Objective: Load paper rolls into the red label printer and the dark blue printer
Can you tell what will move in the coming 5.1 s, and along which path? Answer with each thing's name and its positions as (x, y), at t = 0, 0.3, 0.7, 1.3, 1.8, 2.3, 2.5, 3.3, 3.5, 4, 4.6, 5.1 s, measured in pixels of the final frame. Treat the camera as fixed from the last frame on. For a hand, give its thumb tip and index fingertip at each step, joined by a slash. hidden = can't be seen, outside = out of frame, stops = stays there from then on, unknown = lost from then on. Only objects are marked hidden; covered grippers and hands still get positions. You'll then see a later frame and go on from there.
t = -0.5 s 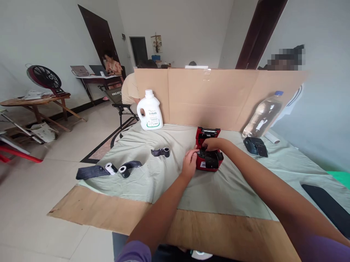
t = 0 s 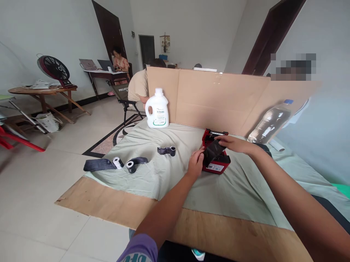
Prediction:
red label printer: (216, 158) (215, 159) (214, 150) (212, 153) (212, 152) (213, 153) (213, 152) (217, 158) (221, 157) (222, 157) (224, 153) (224, 153)
black paper roll with white core: (214, 149) (197, 138) (163, 140) (154, 153) stops
black paper roll with white core: (172, 151) (172, 151) (172, 151) (172, 151) (170, 150) (169, 150) (168, 151) (203, 142) (220, 142) (223, 145) (227, 151) (218, 150)
left hand: (202, 153)/(207, 151) (200, 152)/(207, 151) (202, 152)/(208, 152) (203, 154)/(208, 151) (205, 155)/(209, 151) (206, 155)/(209, 151) (207, 156)/(209, 151) (202, 154)/(205, 151) (204, 154)/(207, 152) (205, 155)/(204, 149) (216, 165)/(213, 166) (217, 163)/(211, 174)
right hand: (218, 143)/(213, 142) (200, 132)/(199, 133) (167, 138)/(168, 136) (153, 153)/(152, 150) (164, 147)/(162, 141) (167, 149)/(168, 149) (166, 151)/(168, 148) (206, 138)/(204, 138) (222, 137)/(220, 139) (226, 136)/(223, 142) (226, 139)/(223, 150) (215, 145)/(213, 146)

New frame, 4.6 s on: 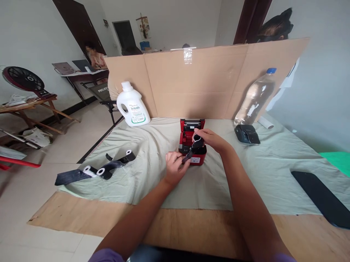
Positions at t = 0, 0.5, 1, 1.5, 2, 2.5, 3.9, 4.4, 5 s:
black paper roll with white core: (197, 142) (189, 143) (191, 144) hidden hidden hidden hidden hidden hidden
left hand: (189, 158)/(187, 160) (189, 157)/(184, 169) (195, 161)/(195, 157) (194, 160)/(196, 151) (195, 162)/(198, 154) (185, 156)/(184, 145) (183, 153)/(182, 142) stops
right hand: (192, 130)/(194, 142) (186, 138)/(187, 138) (192, 139)/(189, 136) (193, 133)/(195, 139) (203, 128)/(204, 123) (204, 141)/(200, 133) stops

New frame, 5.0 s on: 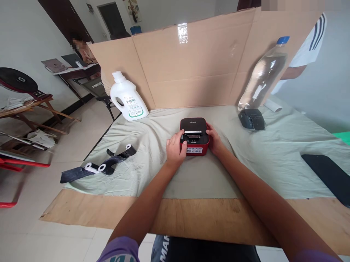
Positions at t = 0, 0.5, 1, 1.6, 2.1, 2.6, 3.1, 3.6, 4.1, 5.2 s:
red label printer: (194, 137) (194, 137) (194, 137) (193, 138) (193, 137) (193, 136) (193, 137) (193, 136) (194, 138) (135, 121)
left hand: (184, 141)/(184, 131) (183, 142)/(184, 134) (183, 143)/(182, 131) (182, 143)/(182, 135) (182, 142)/(182, 133) (182, 142)/(183, 134) (182, 142)/(183, 134) (182, 141)/(183, 135) (182, 142)/(183, 134) (123, 119)/(125, 117)
right hand: (205, 131)/(203, 123) (205, 131)/(202, 122) (207, 128)/(203, 122) (205, 131)/(204, 122) (206, 130)/(203, 123) (205, 130)/(202, 123) (205, 131)/(203, 123) (204, 131)/(202, 124) (205, 131)/(203, 125) (129, 126)/(134, 110)

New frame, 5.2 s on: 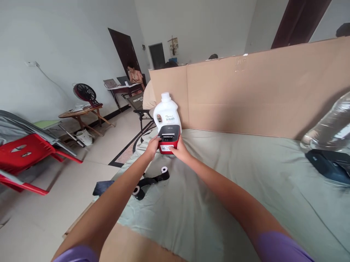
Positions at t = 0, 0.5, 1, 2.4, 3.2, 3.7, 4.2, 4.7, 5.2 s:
dark blue printer: (330, 164) (330, 164) (331, 166) (243, 176) (247, 177) (247, 177) (247, 177) (249, 177) (251, 172)
left hand: (162, 137)/(163, 136) (183, 146)/(183, 140) outside/(294, 230) (234, 167)/(230, 163) (237, 170)/(231, 170) (233, 170)/(231, 171) (233, 167)/(228, 166) (242, 163)/(234, 163) (234, 153)/(231, 156)
right hand: (167, 146)/(174, 130) (210, 161)/(212, 147) (322, 167)/(349, 164) (260, 156)/(249, 154) (261, 156)/(252, 153) (262, 155)/(253, 154) (260, 155)/(251, 154) (262, 155)/(252, 155) (262, 156)/(252, 159)

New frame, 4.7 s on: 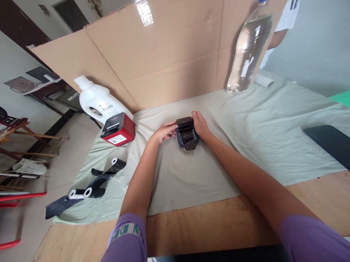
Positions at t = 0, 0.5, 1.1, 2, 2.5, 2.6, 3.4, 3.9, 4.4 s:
black paper roll with white core: (118, 164) (118, 164) (118, 164) (118, 164) (118, 164) (118, 164) (117, 163) (102, 159) (182, 129)
black paper roll with white core: (186, 134) (186, 134) (187, 126) (136, 152) (134, 152) (135, 152) (129, 154) stops
left hand: (181, 125)/(179, 127) (176, 119)/(175, 122) (186, 127)/(186, 124) (141, 155)/(134, 153) (140, 155)/(127, 147) (141, 155)/(133, 147) (126, 157)/(116, 150) (110, 156)/(103, 153) (180, 122)/(175, 121)

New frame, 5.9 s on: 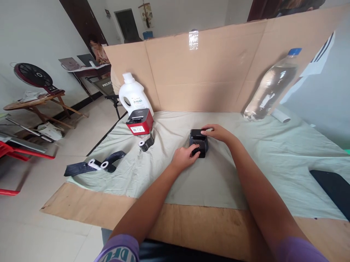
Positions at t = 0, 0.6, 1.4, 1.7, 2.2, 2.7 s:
dark blue printer: (199, 143) (199, 142) (247, 125) (257, 129) stops
left hand: (198, 153)/(198, 147) (198, 150)/(193, 140) (247, 129)/(241, 131) (259, 132)/(251, 132) (141, 114)/(137, 111) (129, 121)/(131, 118)
right hand: (201, 132)/(201, 129) (198, 136)/(201, 129) (254, 115)/(246, 119) (268, 120)/(260, 122) (209, 122)/(209, 117) (135, 128)/(144, 114)

